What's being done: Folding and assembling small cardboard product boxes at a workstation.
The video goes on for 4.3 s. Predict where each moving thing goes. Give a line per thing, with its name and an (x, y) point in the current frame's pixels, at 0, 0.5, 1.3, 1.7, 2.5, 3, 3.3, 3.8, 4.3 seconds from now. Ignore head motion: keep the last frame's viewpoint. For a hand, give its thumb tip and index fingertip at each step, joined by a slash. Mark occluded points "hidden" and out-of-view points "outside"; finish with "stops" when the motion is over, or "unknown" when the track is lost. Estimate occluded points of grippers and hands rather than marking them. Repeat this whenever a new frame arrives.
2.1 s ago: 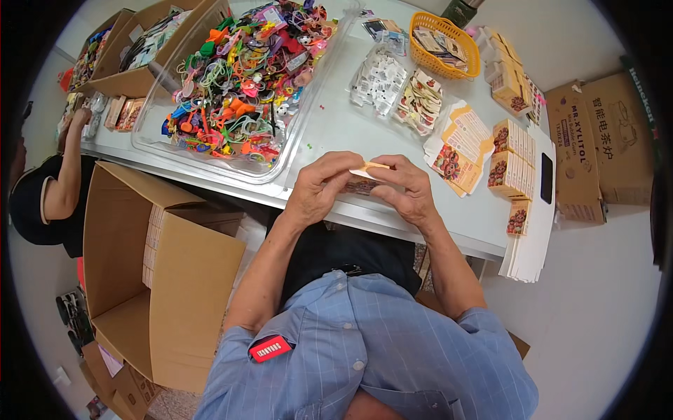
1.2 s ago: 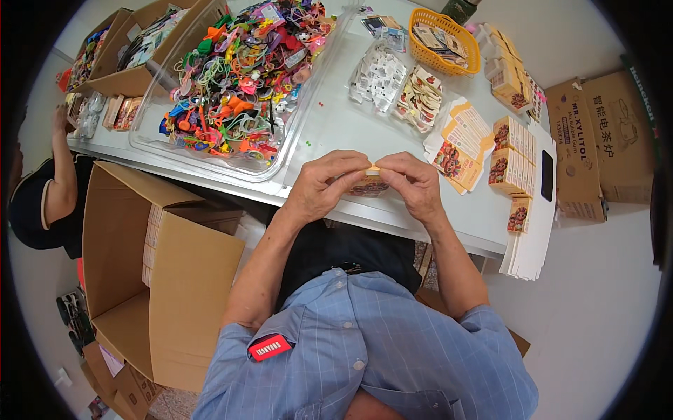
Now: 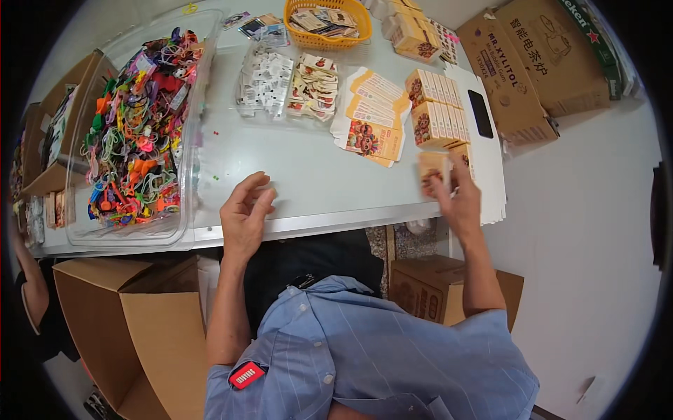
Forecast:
orange printed product box: (433, 173) (454, 160) (449, 166) stops
orange printed product box: (373, 141) (373, 141) (365, 136) (362, 164) (286, 188) (288, 191) (292, 192) stops
left hand: (270, 193)/(263, 173) (274, 196)/(270, 181) (275, 198)/(272, 184) (292, 211)/(267, 174) (273, 194)/(247, 172) (276, 196)/(270, 174) (280, 191)/(273, 171) (281, 184)/(282, 167) (282, 180)/(286, 166)
right hand: (434, 180)/(448, 154) (450, 169)/(467, 148) (374, 151)/(374, 109) (376, 157)/(376, 139) (303, 184)/(297, 180) (306, 181)/(301, 164) (303, 186)/(304, 176) (308, 178)/(302, 165) (311, 173)/(304, 165)

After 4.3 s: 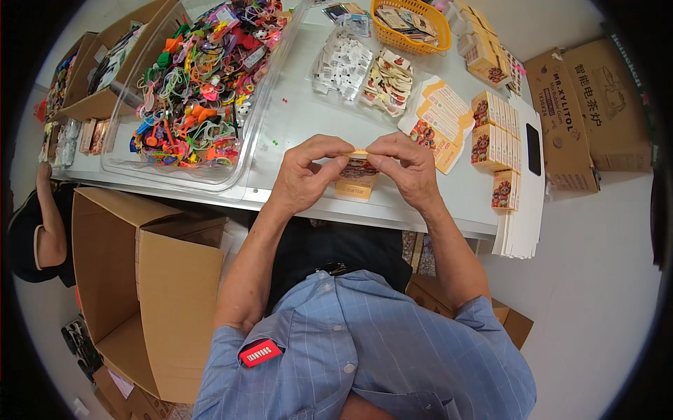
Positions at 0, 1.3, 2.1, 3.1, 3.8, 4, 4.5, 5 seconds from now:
orange printed product box: (356, 174) (335, 152) (335, 152) (333, 150) (333, 147) (334, 148) (340, 157) (338, 150)
brown card packet: hidden hidden hidden (393, 20) (392, 60) (368, 105) (340, 139) (343, 144)
left hand: (343, 160)/(351, 148) (326, 174)/(323, 140) (327, 176)/(321, 135) (327, 177)/(314, 134) (331, 175)/(313, 129) (331, 175)/(315, 129) (332, 176)/(318, 127) (333, 176)/(318, 124)
right hand: (373, 162)/(368, 152) (404, 63)/(407, 56) (381, 97)/(374, 95) (389, 20)/(393, 20) (411, 38)/(408, 41) (380, 82)/(384, 79) (336, 131)/(338, 117) (338, 119)/(337, 109)

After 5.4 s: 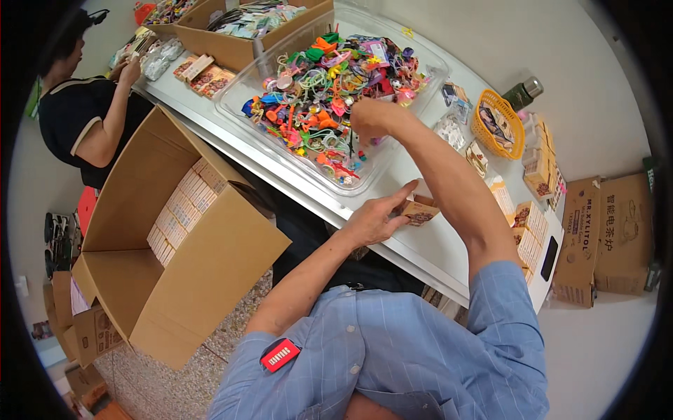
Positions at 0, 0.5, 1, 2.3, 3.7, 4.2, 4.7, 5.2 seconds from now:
small soccer ball trinket: hidden hidden hidden (369, 105) hidden (411, 204) (411, 216) (408, 218)
left hand: (406, 222)/(414, 180) (404, 222)/(412, 180) (401, 223)/(409, 181) (406, 224)/(414, 182) (402, 222)/(406, 180) (399, 221)/(406, 181) (394, 222)/(411, 191) (389, 221)/(410, 195)
right hand: (368, 140)/(366, 135) (370, 122)/(369, 112) (432, 214)/(435, 200) (382, 119)/(374, 103) (412, 215)/(415, 206) (463, 161)/(462, 155) (444, 218)/(438, 208) (475, 173)/(480, 161)

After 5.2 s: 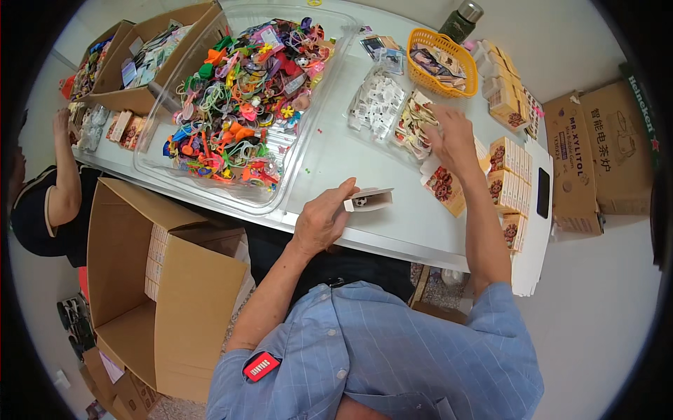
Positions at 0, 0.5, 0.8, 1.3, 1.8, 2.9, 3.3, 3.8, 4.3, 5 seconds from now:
orange printed product box: (370, 199) (368, 190) (369, 188) (371, 185) (369, 185) (367, 180) stops
cream and red sachet: hidden hidden hidden (423, 101) (376, 183) (367, 181) (369, 181) (372, 181) (373, 179) hidden
small white packet: hidden hidden hidden hidden hidden hidden hidden (393, 116) (404, 102) hidden
left hand: (343, 210)/(353, 178) (352, 206)/(353, 179) stops
right hand: (428, 127)/(430, 112) (428, 117)/(429, 109) (433, 109)/(435, 104) (430, 110)/(434, 112) (386, 183)/(381, 174) (402, 115)/(403, 105) (396, 111)/(402, 104) (397, 112)/(402, 112) (401, 108)/(402, 108) (399, 169)/(391, 156)

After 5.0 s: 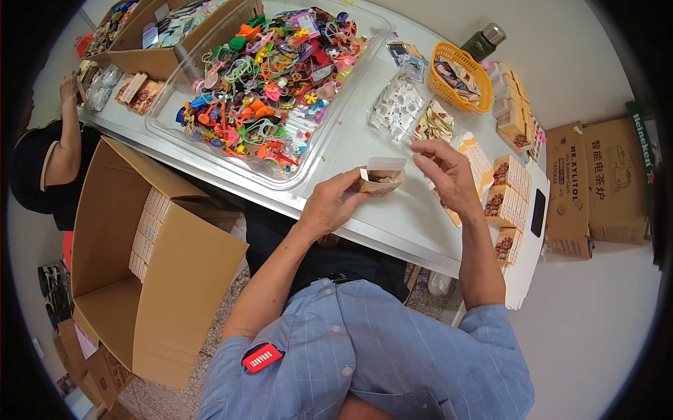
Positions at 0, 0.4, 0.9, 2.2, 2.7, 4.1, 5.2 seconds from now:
orange printed product box: (383, 176) (383, 183) (385, 181) (372, 210) (373, 210) (383, 209) (503, 239)
left hand: (365, 197)/(367, 169) (361, 193)/(368, 172) (360, 174)/(368, 169) (361, 193)/(367, 184) (370, 192)/(373, 186) (362, 199)/(368, 191) (360, 200)/(361, 186)
right hand: (413, 168)/(406, 155) (394, 179)/(385, 171) (392, 179)/(381, 170) (387, 201)/(383, 189) (387, 200)/(383, 191) (381, 215)/(390, 192) (480, 243)/(489, 230)

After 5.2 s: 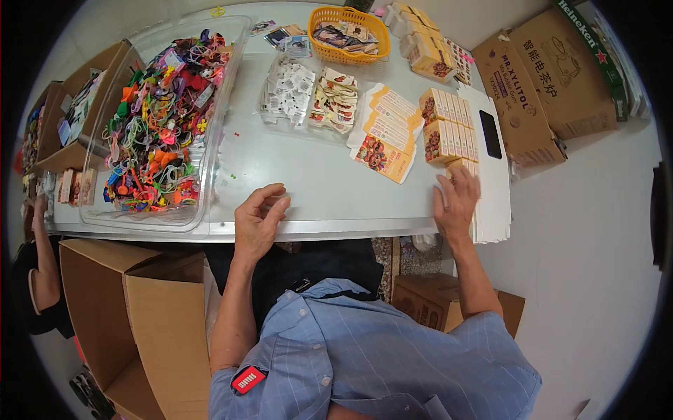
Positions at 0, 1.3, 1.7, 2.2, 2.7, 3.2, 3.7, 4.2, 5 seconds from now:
orange printed product box: hidden (296, 201) (291, 187) (293, 205) (298, 211) (299, 212) (299, 212) (299, 210) (279, 193)
left hand: (284, 200)/(281, 186) (315, 209)/(296, 173) (282, 195)/(257, 174) (283, 207)/(277, 190) (288, 205)/(287, 188) (289, 205)/(288, 187) (287, 199)/(291, 188) (285, 207)/(287, 194) (275, 210)/(260, 189)
right hand: (435, 189)/(439, 173) (307, 213)/(304, 206) (309, 191)/(309, 165) (306, 196)/(301, 183) (310, 197)/(313, 183) (310, 198)/(305, 187) (312, 197)/(305, 189) (313, 212)/(305, 190) (347, 75)/(349, 61)

